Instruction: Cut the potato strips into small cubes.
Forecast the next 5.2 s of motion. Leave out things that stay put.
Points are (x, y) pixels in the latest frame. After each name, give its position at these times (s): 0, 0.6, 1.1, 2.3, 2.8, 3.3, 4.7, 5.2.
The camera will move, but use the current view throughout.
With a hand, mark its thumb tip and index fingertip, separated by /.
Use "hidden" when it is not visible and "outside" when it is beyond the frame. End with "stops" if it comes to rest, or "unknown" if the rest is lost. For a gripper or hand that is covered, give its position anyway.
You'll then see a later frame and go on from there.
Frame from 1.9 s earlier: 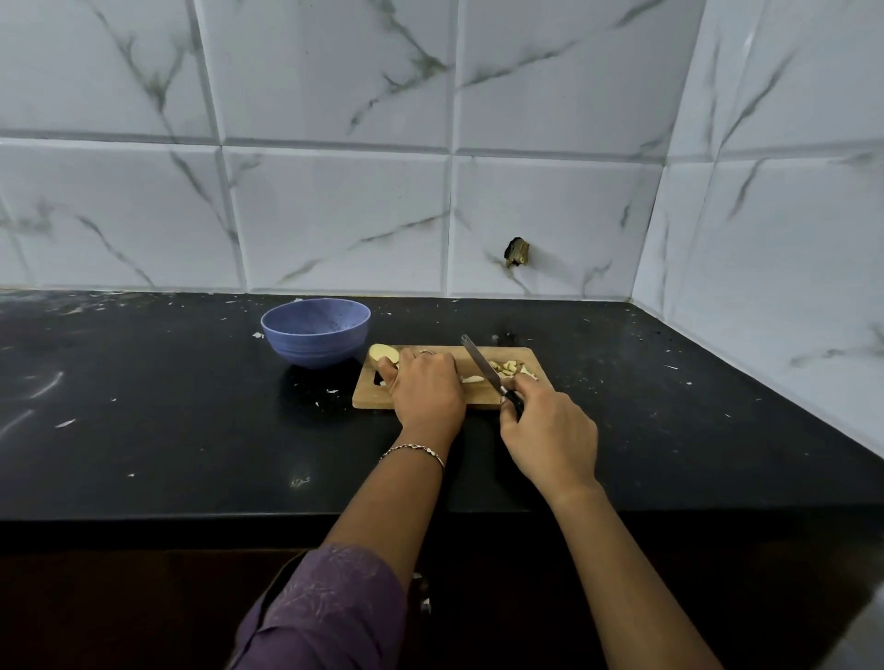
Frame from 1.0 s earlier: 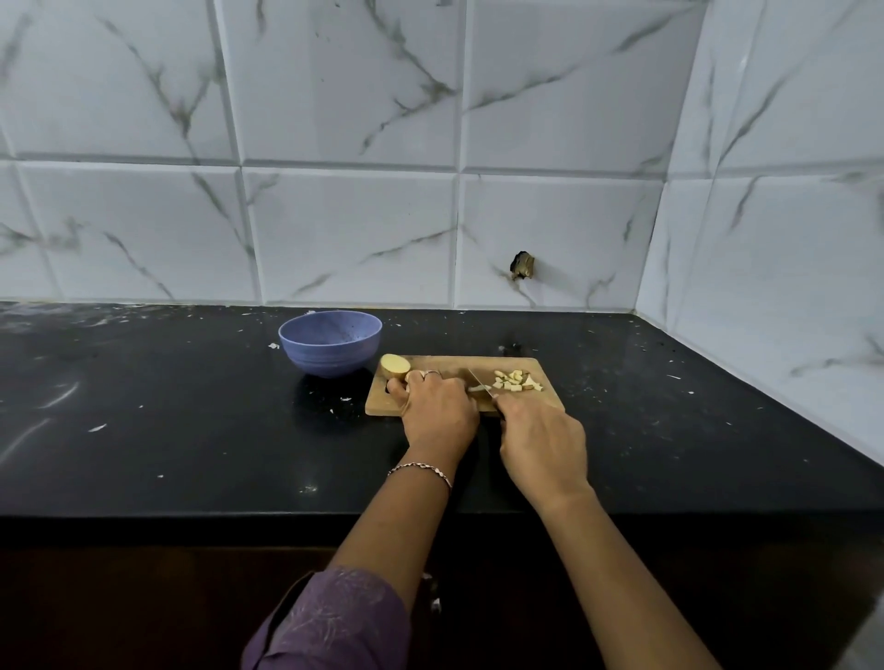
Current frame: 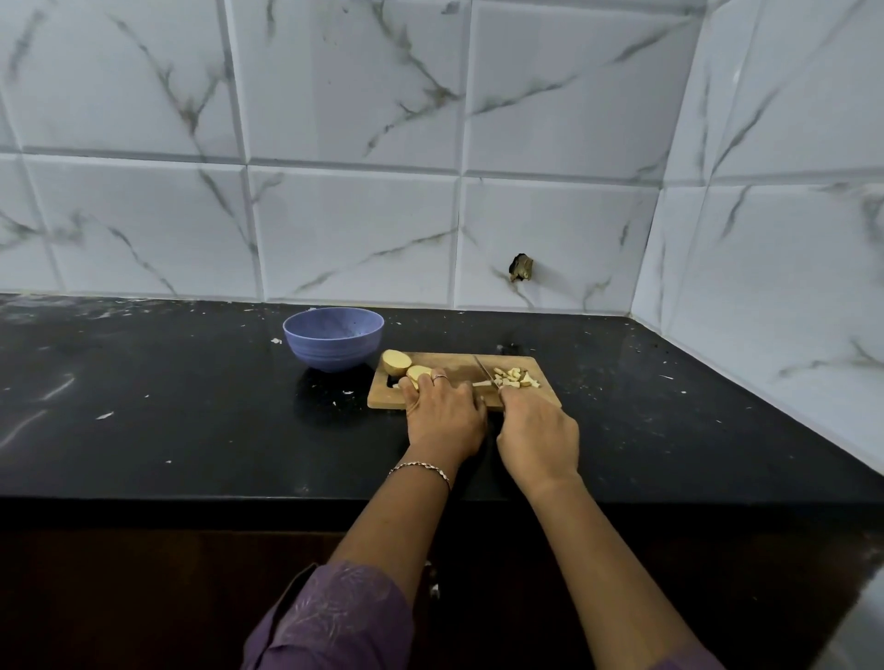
round potato slice: (420, 372) (420, 372) (420, 372) (420, 372) (420, 372) (420, 372) (432, 376) (446, 368)
left hand: (479, 392)/(461, 395) (479, 392)/(459, 394) (479, 391)/(459, 396) (482, 399)/(459, 391) (483, 402)/(449, 378) (477, 402)/(453, 399) (438, 384)/(426, 358) (453, 379)/(443, 355)
right hand: (517, 407)/(503, 402) (516, 401)/(506, 388) (505, 408)/(494, 401) (498, 402)/(485, 397) (501, 403)/(495, 393) (505, 409)/(491, 398) (496, 384)/(496, 379) (499, 383)/(499, 375)

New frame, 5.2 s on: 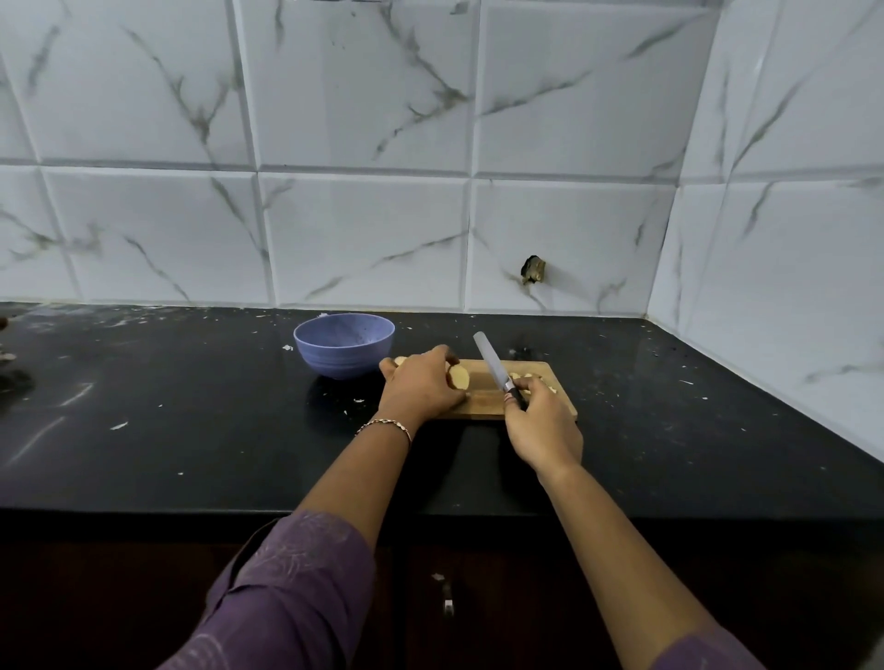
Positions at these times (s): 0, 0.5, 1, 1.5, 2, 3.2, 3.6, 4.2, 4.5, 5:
small knife with black handle: (504, 377) (521, 375) (516, 387) (514, 396) (507, 398) (496, 397) (489, 393) stops
round potato slice: (457, 376) (487, 387) stops
left hand: (465, 387)/(454, 362) (504, 389)/(474, 386) (481, 395)/(475, 392) (505, 408)/(489, 402) (498, 408)/(487, 403) (489, 411)/(481, 404) (479, 412)/(483, 401) (493, 413)/(484, 404) (492, 410)/(483, 410) (481, 413)/(483, 410)
right hand: (512, 391)/(512, 382) (528, 385)/(530, 372) (523, 404)/(518, 381) (524, 417)/(518, 388) (519, 421)/(511, 413) (512, 426)/(501, 413) (507, 413)/(495, 404) (506, 420)/(499, 392) (511, 421)/(501, 393) (505, 422)/(492, 410)

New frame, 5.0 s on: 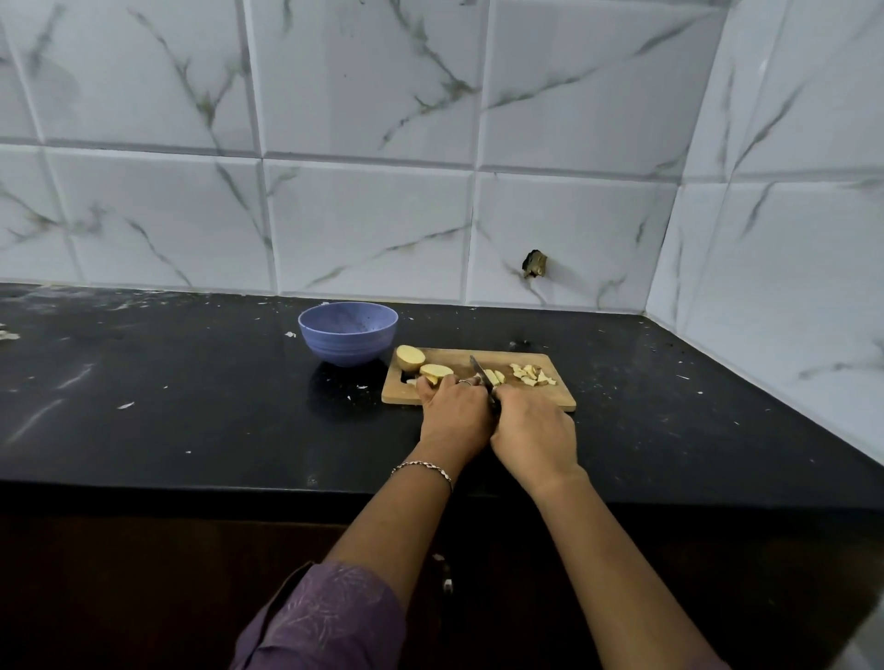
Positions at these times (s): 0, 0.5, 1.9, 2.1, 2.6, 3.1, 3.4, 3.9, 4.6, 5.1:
small knife with black handle: (489, 387) (492, 382) (529, 365) (528, 366) (515, 371) (519, 383) (515, 381) (507, 380) stops
left hand: (483, 402)/(485, 399) (487, 399)/(485, 398) (500, 367)/(479, 362) (503, 372)/(489, 372) (480, 373)/(491, 366) (485, 382)/(491, 383) (492, 383)/(493, 385) (493, 388)/(497, 390) (495, 388)/(491, 398) (501, 386)/(496, 393)
right hand: (507, 410)/(494, 398) (512, 404)/(500, 395) (535, 375)/(530, 367) (536, 376)/(529, 367) (523, 389)/(519, 366) (530, 398)/(528, 376) (522, 403)/(515, 382) (530, 407)/(513, 401) stops

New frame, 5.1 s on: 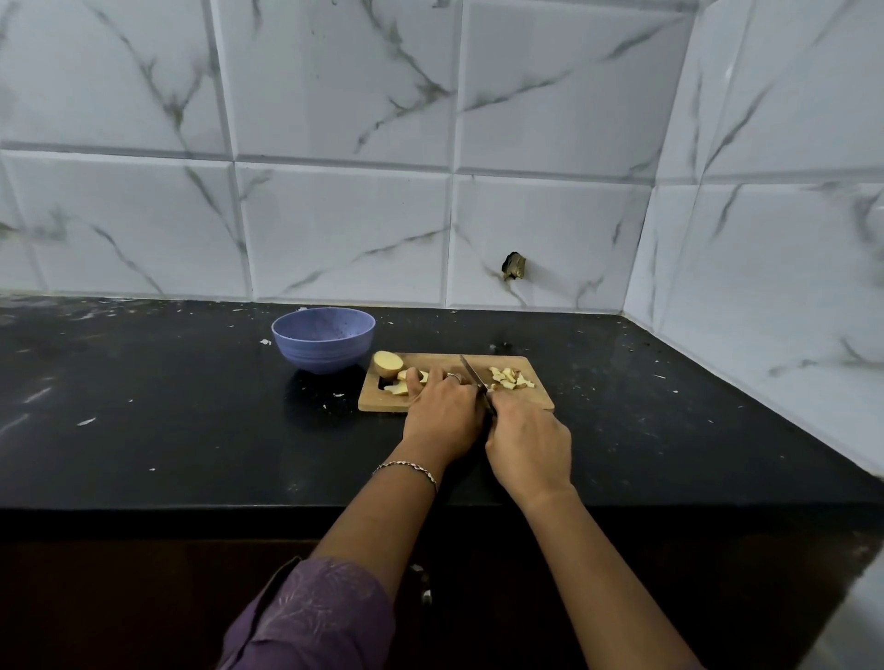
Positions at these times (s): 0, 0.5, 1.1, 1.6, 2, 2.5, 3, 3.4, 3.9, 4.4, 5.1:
small knife with black handle: (483, 387) (494, 381) (488, 392) (479, 392) (482, 390) (478, 392) (482, 396) (484, 391) (489, 390) (484, 368) (484, 375)
left hand: (479, 390)/(475, 397) (478, 396)/(472, 396) (481, 396)/(472, 402) (480, 394)/(471, 407) (483, 396)/(471, 406) (481, 398)/(471, 407) (482, 398)/(472, 406) (454, 388)/(445, 383) (433, 393)/(423, 387) (449, 384)/(435, 361) (457, 382)/(449, 373)
right hand: (506, 409)/(489, 402) (513, 411)/(500, 399) (501, 412)/(493, 383) (498, 418)/(479, 399) (499, 413)/(484, 396) (496, 416)/(479, 394) (504, 420)/(487, 404) (497, 413)/(492, 386) (508, 417)/(493, 391) (507, 399)/(491, 366) (504, 396)/(491, 364)

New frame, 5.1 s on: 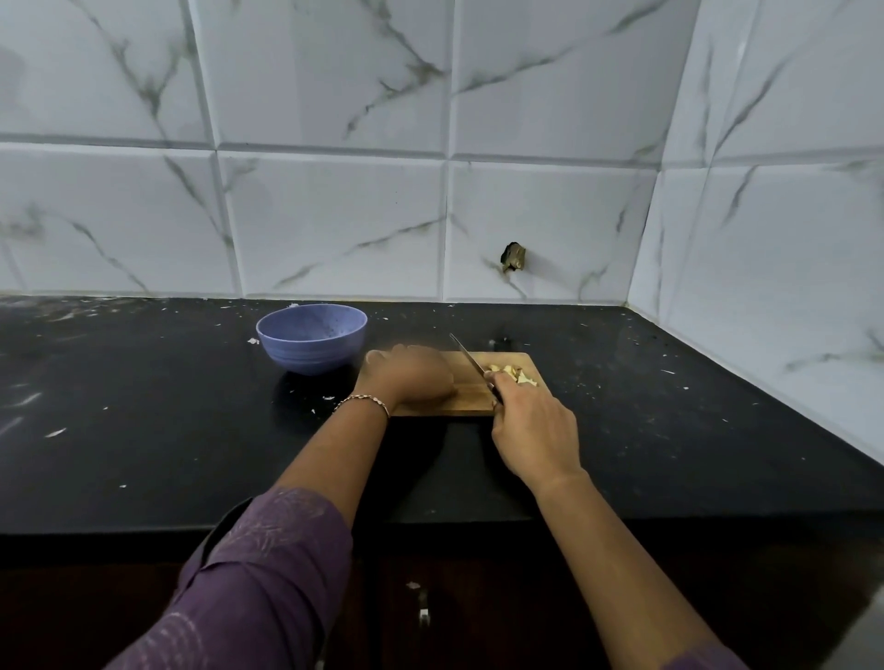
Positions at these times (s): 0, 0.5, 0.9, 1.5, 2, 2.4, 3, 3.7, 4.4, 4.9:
small knife with black handle: (483, 374) (485, 374) (485, 374) (485, 374) (485, 375) (487, 375) (474, 384) (463, 382) (458, 383) (496, 359)
left hand: (454, 382)/(446, 372) (460, 378)/(448, 358) (459, 379)/(446, 365) (457, 375)/(447, 367) (463, 370)/(454, 368) (467, 371)/(466, 357) (456, 377)/(441, 376) (456, 376)/(438, 384) (455, 375)/(440, 372) (464, 370)/(465, 353)
right hand: (505, 397)/(490, 362) (503, 395)/(491, 361) (507, 395)/(492, 364) (503, 395)/(491, 363) (507, 396)/(493, 365) (505, 396)/(493, 364) (487, 397)/(479, 368) (481, 397)/(467, 369) (488, 396)/(466, 378) (509, 389)/(505, 350)

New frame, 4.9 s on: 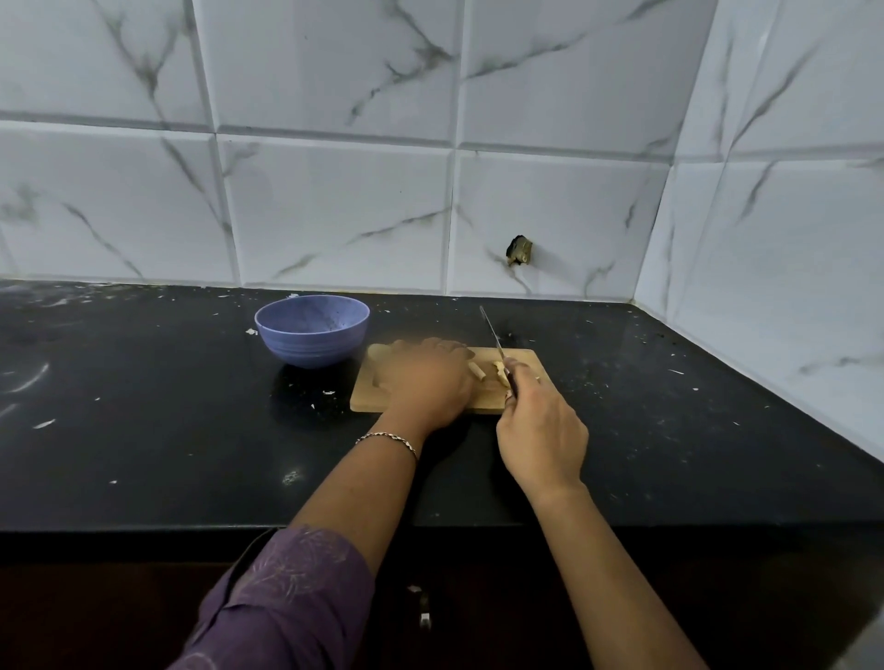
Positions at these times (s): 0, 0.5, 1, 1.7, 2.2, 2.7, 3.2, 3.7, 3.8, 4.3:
small knife with black handle: (503, 356) (503, 365) (517, 377) (507, 382) (495, 382) stops
left hand: (469, 367)/(470, 349) (476, 374)/(478, 368) (479, 378)/(484, 371) (466, 372)/(476, 371) (464, 371)/(477, 369) (464, 372)/(475, 369) (462, 370)/(478, 368) (458, 371)/(468, 370) stops
right hand: (516, 388)/(513, 347) (517, 393)/(513, 356) (525, 398)/(522, 368) (519, 405)/(514, 373) (519, 411)/(501, 396) (511, 407)/(499, 376) (517, 413)/(497, 396) (510, 403)/(500, 374) (509, 406)/(497, 379) (516, 408)/(501, 381)

